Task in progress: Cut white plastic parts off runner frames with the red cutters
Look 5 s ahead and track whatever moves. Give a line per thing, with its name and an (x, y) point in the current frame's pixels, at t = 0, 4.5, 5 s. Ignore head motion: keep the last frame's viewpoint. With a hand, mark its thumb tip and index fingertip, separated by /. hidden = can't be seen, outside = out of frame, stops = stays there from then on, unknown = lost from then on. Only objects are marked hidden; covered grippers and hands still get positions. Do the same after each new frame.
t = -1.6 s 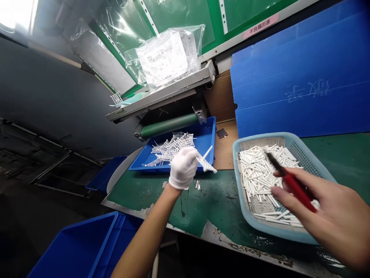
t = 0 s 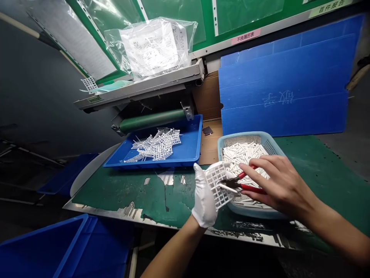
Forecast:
white plastic grid frame: (219, 185) (58, 255) hidden
left hand: (195, 163)/(228, 164) (44, 229)/(50, 228) (139, 123)/(144, 122)

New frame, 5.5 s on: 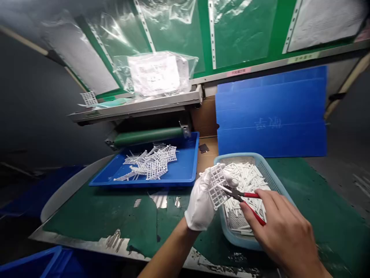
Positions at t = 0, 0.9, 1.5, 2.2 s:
red-handled cutters: (246, 201) (250, 200) (262, 208) (270, 220)
white plastic grid frame: (217, 186) (234, 208) (245, 223) (257, 244)
right hand: (247, 208)/(257, 194) (248, 207)/(258, 187) (264, 219)/(263, 188) (276, 235)/(265, 191)

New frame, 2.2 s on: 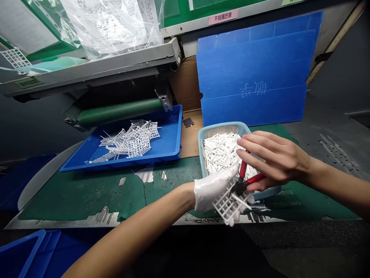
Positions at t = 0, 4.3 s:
red-handled cutters: (244, 180) (210, 166)
left hand: (241, 164)/(255, 191) (151, 144)/(156, 141)
right hand: (248, 191)/(242, 156) (212, 176)/(224, 158)

